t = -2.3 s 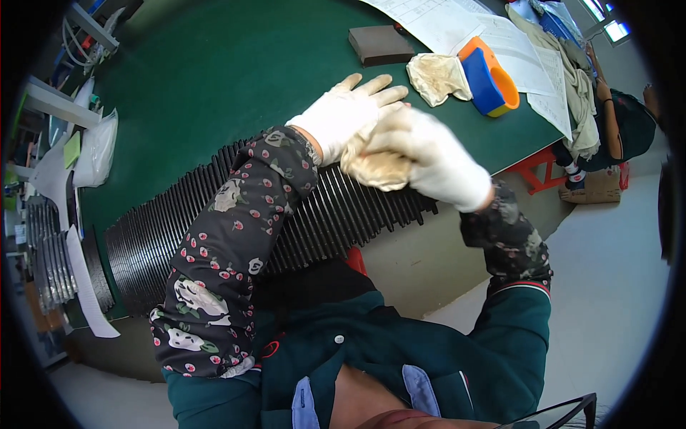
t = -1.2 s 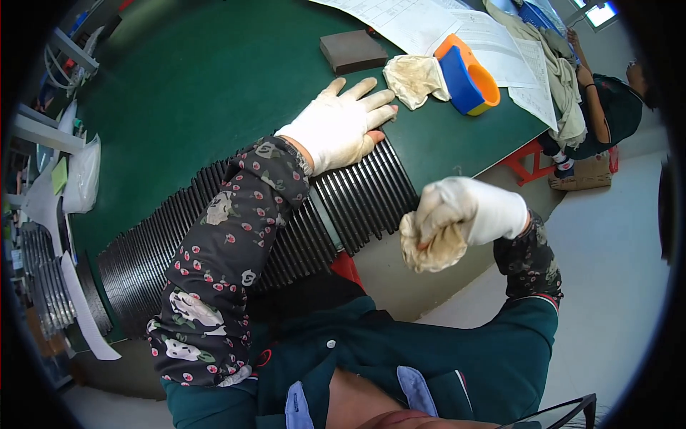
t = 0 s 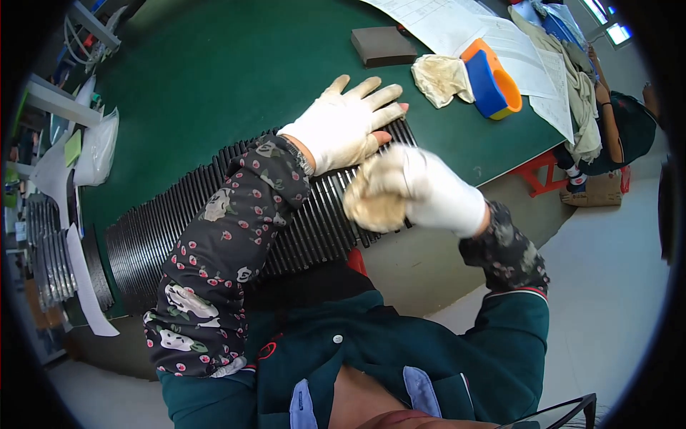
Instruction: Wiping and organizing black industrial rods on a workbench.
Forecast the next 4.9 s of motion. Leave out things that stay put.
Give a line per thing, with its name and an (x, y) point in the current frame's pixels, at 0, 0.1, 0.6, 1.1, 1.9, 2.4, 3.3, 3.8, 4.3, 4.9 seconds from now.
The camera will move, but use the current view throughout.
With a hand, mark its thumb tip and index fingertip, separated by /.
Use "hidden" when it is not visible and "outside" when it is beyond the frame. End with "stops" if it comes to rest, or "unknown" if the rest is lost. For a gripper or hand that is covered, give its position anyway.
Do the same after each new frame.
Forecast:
stained beige wiping cloth: (374, 205) (389, 259) (375, 262) (322, 223) (317, 315) (244, 288) (238, 316) (286, 268) (290, 325) (289, 329)
long row of black rods: (281, 220) (274, 220) (263, 227) (255, 226) (235, 240) (223, 248) (220, 248) (218, 248) (223, 282) (223, 282)
left hand: (381, 135)/(401, 105) (379, 137)/(397, 106) (369, 141)/(387, 106) (377, 138)/(388, 104) unknown
right hand: (386, 198)/(366, 193) (403, 250)/(382, 250) (388, 258)/(362, 256) (335, 220)/(309, 211) (331, 305)/(309, 312) (259, 288)/(230, 284) (255, 306)/(232, 303) (304, 269)/(272, 264) (295, 324)/(284, 322) (285, 322)/(278, 313)

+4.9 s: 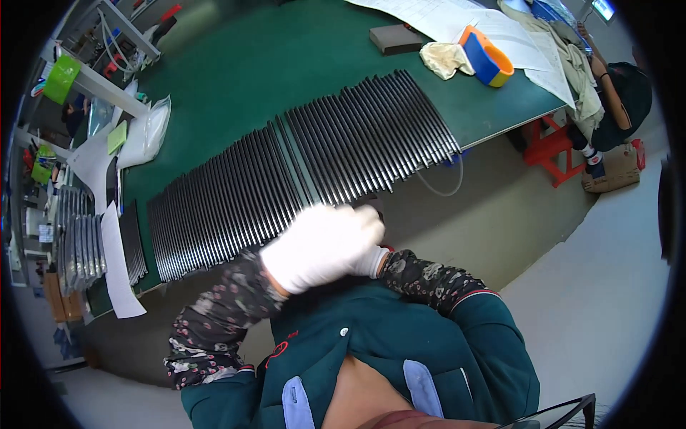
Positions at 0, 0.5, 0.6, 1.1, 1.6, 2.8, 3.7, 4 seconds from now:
stained beige wiping cloth: (339, 257) (336, 268) (335, 268) (352, 293) (358, 272) (230, 207) (192, 215) (204, 297)
long row of black rods: (295, 172) (295, 172) (295, 172) (295, 172) (295, 172) (246, 204) (216, 222) (220, 219)
single black rod: hidden hidden hidden (399, 226) (259, 146) hidden hidden hidden
left hand: (353, 240)/(365, 223) (362, 219)/(354, 216) (361, 218)/(353, 214) (388, 245)/(388, 230) (263, 147)/(255, 132) (267, 158)/(271, 129) (207, 189)/(205, 155) (211, 196)/(210, 165)
right hand: (334, 260)/(328, 252) (341, 262)/(337, 255) (343, 261)/(339, 256) (348, 294)/(339, 288) (358, 274)/(354, 257) (249, 208)/(219, 188) (206, 224)/(191, 209) (213, 295)/(195, 287)

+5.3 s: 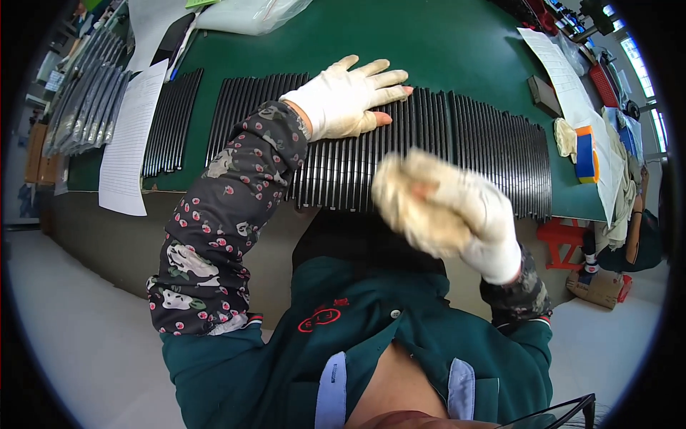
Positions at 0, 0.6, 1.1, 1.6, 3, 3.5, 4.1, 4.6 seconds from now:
stained beige wiping cloth: (416, 212) (320, 170) (233, 173) (235, 306) (181, 292) (204, 189) (185, 162) (167, 158)
long row of black rods: hidden (353, 142) (329, 144) (312, 148) (267, 152) (220, 163) (238, 148) (227, 135)
right hand: (431, 225)/(422, 198) (350, 172)/(318, 139) (248, 192)/(224, 180) (248, 294)/(233, 286) (186, 279)/(177, 275) (227, 187)/(186, 163) (202, 188)/(180, 154) (182, 191)/(161, 181)

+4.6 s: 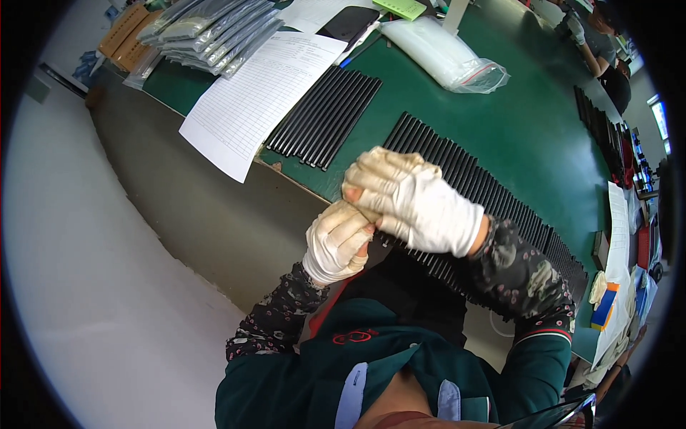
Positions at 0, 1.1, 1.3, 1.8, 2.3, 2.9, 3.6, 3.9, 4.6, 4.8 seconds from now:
stained beige wiping cloth: (375, 177) (406, 176) (442, 132) (525, 128) (493, 194) (439, 183) (383, 177) (399, 176) (464, 183) (409, 234)
long row of black rods: (466, 209) (498, 216) (492, 233) (516, 235) (511, 257) (489, 234) (486, 217) (495, 231) (470, 252) (476, 233)
left hand: (371, 233)/(374, 224) (382, 237)/(387, 230) (383, 234)/(390, 224) (389, 236)/(412, 227) (372, 251)/(394, 242) (382, 245)/(388, 228) (376, 239)/(384, 226) (379, 248)/(388, 234) (429, 169)/(452, 144) (431, 163)/(453, 142)
right hand: (377, 220)/(355, 196) (398, 221)/(387, 178) (416, 174)/(419, 128) (539, 116)/(523, 97) (491, 222)/(499, 175) (440, 222)/(419, 186) (388, 221)/(373, 197) (402, 197)/(394, 187) (474, 208)/(463, 183) (416, 261)/(409, 246)

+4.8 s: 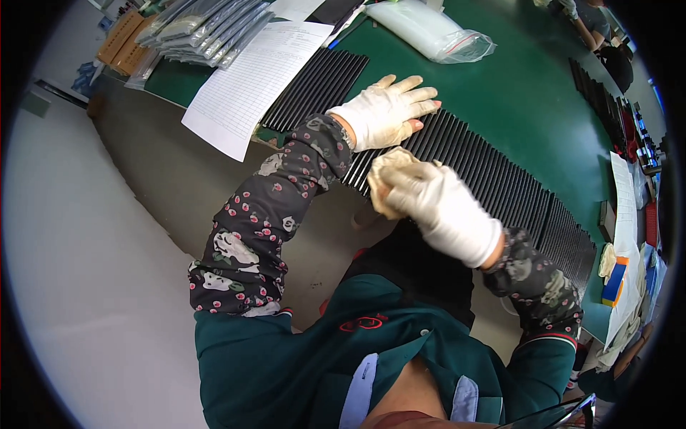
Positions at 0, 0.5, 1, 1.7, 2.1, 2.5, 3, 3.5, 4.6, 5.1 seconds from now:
stained beige wiping cloth: (391, 182) (391, 236) (507, 176) (393, 217) (453, 249) (555, 197) (484, 194) (431, 261) (513, 202) (459, 274)
long row of black rods: (466, 188) (476, 186) (476, 183) (477, 179) (500, 191) (498, 206) (501, 197) (498, 209) (488, 210) (486, 208)
right hand: (401, 210)/(391, 192) (415, 257)/(403, 253) (513, 192)/(511, 168) (405, 243)/(394, 233) (469, 269)/(464, 263) (557, 219)/(561, 190) (480, 220)/(473, 209) (439, 300)/(429, 292) (508, 232)/(506, 216) (462, 260)/(454, 246)

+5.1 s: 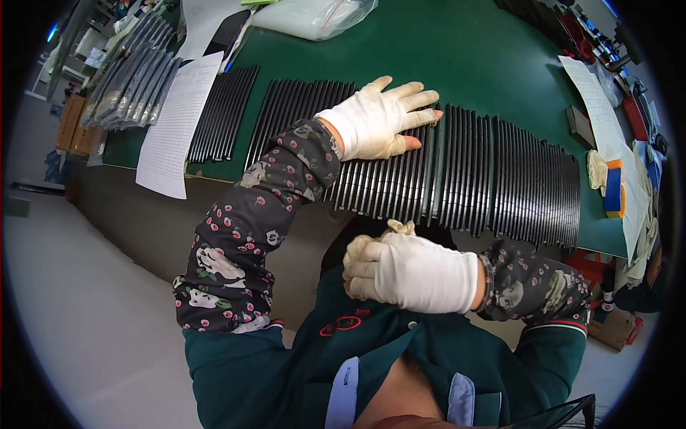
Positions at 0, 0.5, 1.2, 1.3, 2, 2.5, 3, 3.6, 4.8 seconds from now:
stained beige wiping cloth: (370, 252) (472, 224) (464, 177) (434, 276) (432, 291) (544, 230) (583, 199) (520, 178) (611, 200)
long row of black rods: (413, 166) (438, 167) (441, 167) (439, 170) (437, 176) (475, 179) (501, 186) (473, 168) (530, 186)
left hand: (410, 143)/(436, 112) (441, 156)/(463, 112) (458, 150)/(483, 122) (459, 147)/(485, 120) (458, 156)/(484, 128) (485, 167)/(504, 126) (520, 193)/(538, 160) (511, 151)/(532, 135) (551, 200)/(570, 179)
right hand: (371, 236)/(352, 225) (493, 247)/(488, 234) (457, 211)/(449, 204) (443, 282)/(437, 278) (438, 297)/(432, 295) (554, 242)/(554, 234) (585, 212)/(590, 193) (525, 204)/(521, 200) (617, 205)/(618, 186)

